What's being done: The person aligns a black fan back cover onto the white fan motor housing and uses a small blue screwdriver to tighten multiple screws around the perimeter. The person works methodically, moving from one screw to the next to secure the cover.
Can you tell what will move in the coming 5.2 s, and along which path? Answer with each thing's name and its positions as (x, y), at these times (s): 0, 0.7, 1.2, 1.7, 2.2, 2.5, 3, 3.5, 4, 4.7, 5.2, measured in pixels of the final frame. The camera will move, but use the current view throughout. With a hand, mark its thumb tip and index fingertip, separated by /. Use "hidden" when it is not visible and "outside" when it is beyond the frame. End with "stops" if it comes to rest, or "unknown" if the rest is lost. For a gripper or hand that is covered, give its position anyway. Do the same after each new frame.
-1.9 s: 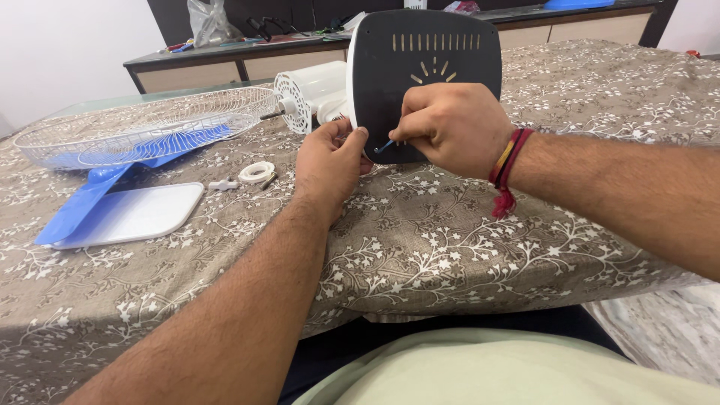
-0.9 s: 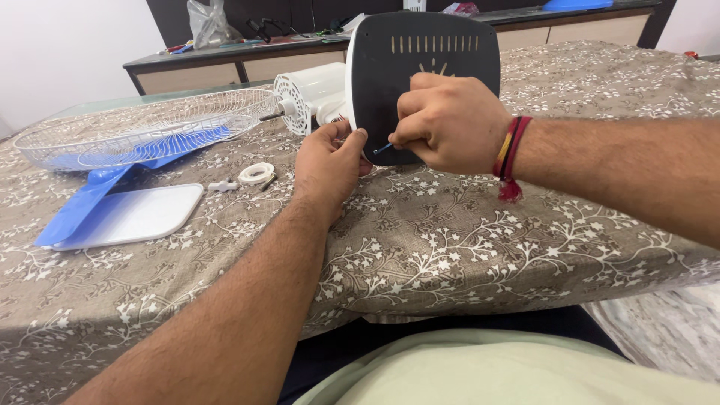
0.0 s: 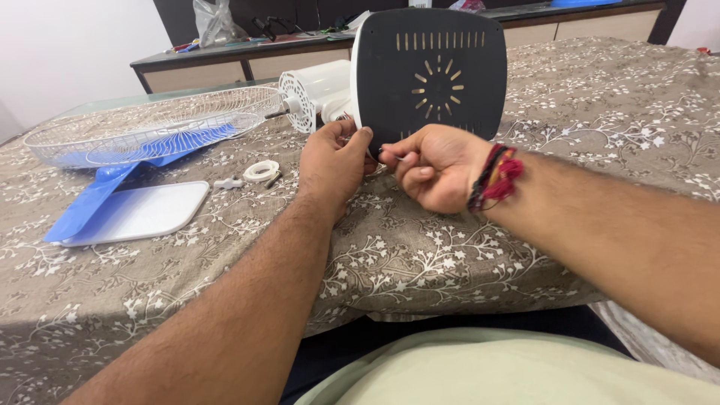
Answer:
small blue screwdriver: (396, 158) (399, 145) (397, 147) (393, 151) (396, 140) (397, 133) (406, 135) (392, 148) (393, 144) (380, 154) (395, 142)
left hand: (367, 132)/(356, 126) (374, 156)/(369, 129) (374, 155)/(368, 127) (375, 156)/(365, 124) (368, 142)/(355, 122) (369, 144)/(355, 123) (370, 140)/(356, 118) (368, 155)/(353, 121) (370, 157)/(355, 123) (364, 145)/(356, 127) (364, 143)/(355, 125)
right hand: (389, 146)/(389, 153) (415, 149)/(408, 142) (413, 150)/(405, 144) (410, 156)/(402, 154) (383, 146)/(383, 150) (407, 134)/(399, 140) (428, 138)/(407, 122) (402, 155)/(402, 153) (404, 150)/(401, 144) (388, 157)/(386, 165) (405, 145)/(402, 151)

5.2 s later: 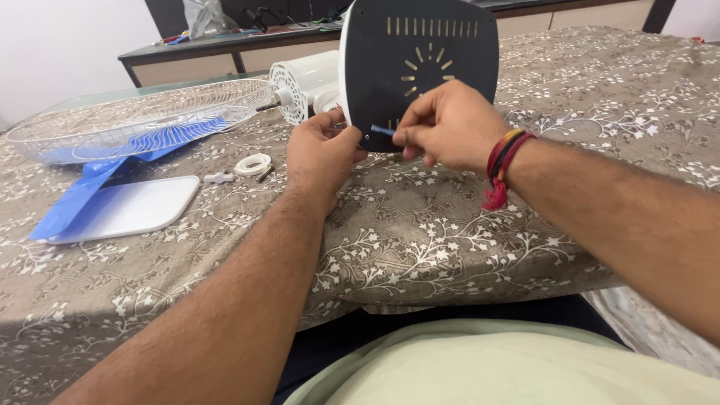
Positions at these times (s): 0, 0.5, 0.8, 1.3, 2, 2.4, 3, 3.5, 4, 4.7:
small blue screwdriver: (389, 133) (387, 131) (385, 131) (383, 134) (378, 155) (392, 129) (392, 127) (387, 136) (385, 137) (378, 142)
left hand: (358, 133)/(350, 115) (366, 142)/(355, 111) (368, 143)/(352, 112) (367, 146)/(352, 115) (344, 127)/(353, 123) (354, 127)/(356, 122) (363, 146)/(344, 112) (365, 143)/(350, 113) (365, 142)/(350, 115) (349, 114)/(358, 119)
right hand: (399, 135)/(397, 142) (397, 138)/(396, 132) (397, 138)/(396, 133) (397, 139)/(393, 138) (370, 146)/(369, 155) (389, 126)/(383, 135) (405, 131)/(398, 127) (399, 142)/(400, 142) (394, 144)/(399, 146) (397, 147)/(400, 154)

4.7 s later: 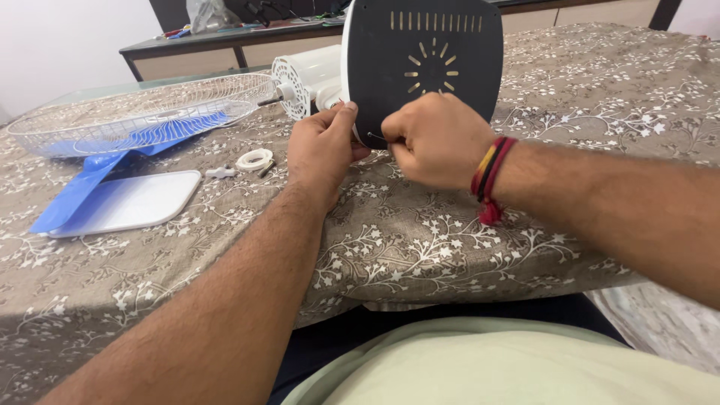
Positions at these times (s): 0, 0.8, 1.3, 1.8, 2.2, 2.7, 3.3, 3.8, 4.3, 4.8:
small blue screwdriver: (380, 137) (384, 155) (401, 137) (386, 145) (388, 144) (378, 144) (394, 132) (409, 122) (403, 136) (399, 141)
left hand: (351, 108)/(360, 114) (352, 107)/(358, 120) (363, 116)/(360, 115) (365, 113)/(352, 110) (366, 115)/(354, 111) (361, 113)/(365, 117) (362, 115)/(360, 117) (368, 120)/(362, 121) stops
right hand: (399, 142)/(402, 150) (371, 140)/(368, 146) (401, 137)/(396, 138) (398, 156)/(399, 157) (401, 153)/(400, 158) (392, 151)/(389, 161) (382, 130)/(381, 136) (413, 116)/(415, 115) (414, 143)/(418, 141) (411, 148)/(411, 149)

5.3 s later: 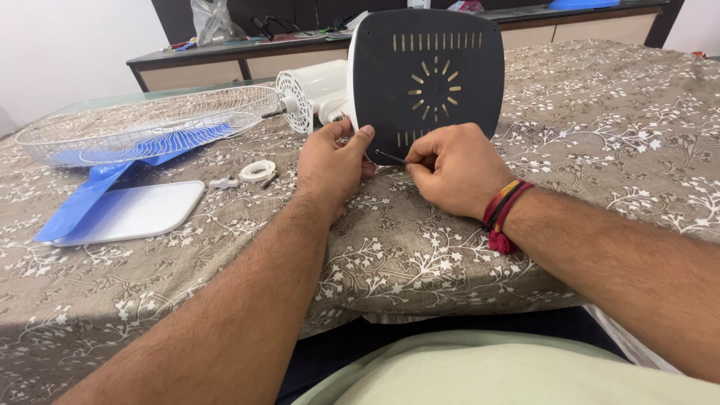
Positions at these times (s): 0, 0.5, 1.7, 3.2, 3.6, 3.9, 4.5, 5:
fan base with black slotted cover: (429, 85) (422, 89) (402, 67) (420, 90) (416, 88) (421, 90) (414, 87) (417, 85)
small blue screwdriver: (398, 160) (383, 156) (376, 150) (424, 144) (516, 90) (490, 101) (477, 111) (426, 160)
left hand: (368, 129)/(361, 130) (356, 115)/(364, 133) (345, 109)/(358, 137) (363, 131)/(342, 112) (350, 125)/(332, 123) (351, 134)/(338, 118) (345, 143)/(328, 120) (278, 149)/(278, 148)
right hand: (414, 167)/(411, 166) (404, 166)/(409, 170) (402, 161)/(397, 161) (434, 146)/(430, 152) (518, 99)/(515, 97) (495, 107)/(491, 111) (483, 115)/(484, 116) (432, 164)/(431, 164)

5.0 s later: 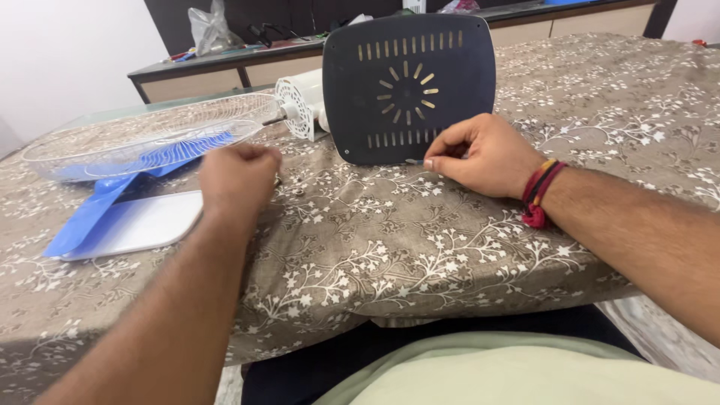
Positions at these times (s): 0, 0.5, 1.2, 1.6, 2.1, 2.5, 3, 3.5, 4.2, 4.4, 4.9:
fan base with black slotted cover: (408, 90) (408, 90) (408, 90) (408, 90) (408, 90) (408, 90) (411, 87) (411, 72) (407, 72) (434, 68) (447, 67)
small blue screwdriver: (421, 162) (422, 163) (420, 167) (418, 168) (430, 177) stops
small metal screw: hidden hidden (304, 178) (352, 169) (423, 156) (415, 159) (446, 141) (474, 124) (438, 136) (434, 145) (421, 146)
left hand: (274, 158)/(275, 156) (299, 182)/(295, 174) (302, 185)/(302, 182) (306, 159)/(306, 159) (418, 157)/(410, 155) (416, 160)/(412, 162) (350, 148)/(318, 140) (352, 133)/(295, 102) (350, 95)/(334, 94) (394, 126)/(369, 91) (400, 144)/(383, 109)
right hand: (428, 165)/(426, 165) (428, 171)/(428, 170) (426, 172)/(426, 171) (424, 174)/(422, 171) (427, 161)/(421, 154) (427, 163)/(422, 158) (487, 99)/(486, 94) (479, 123)/(476, 121) (442, 141)/(443, 136) (440, 150)/(439, 145) (428, 153)/(427, 148)

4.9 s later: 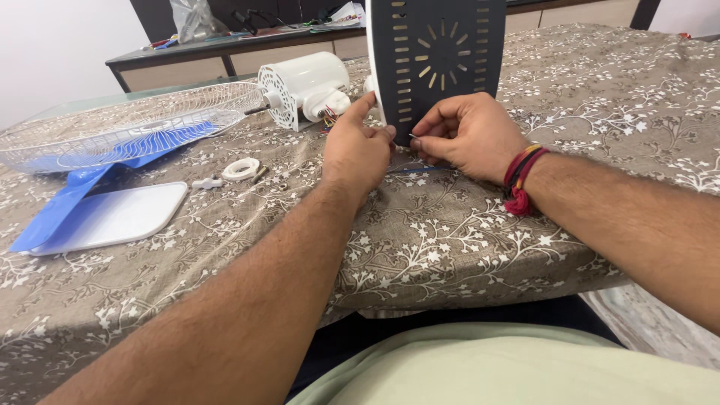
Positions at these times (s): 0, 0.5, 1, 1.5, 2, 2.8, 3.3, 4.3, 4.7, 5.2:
small blue screwdriver: (419, 169) (419, 169) (419, 169) (419, 169) (419, 169) (419, 165) (424, 152) (437, 94) (428, 127) (426, 133)
right hand: (418, 144)/(417, 139) (412, 139)/(412, 133) (414, 137)/(414, 131) (413, 141)/(412, 138) (410, 139)/(408, 136) (429, 171)/(429, 162) (430, 157)/(429, 158) (438, 116)/(439, 113) (420, 141)/(427, 143) (420, 145)/(427, 144)

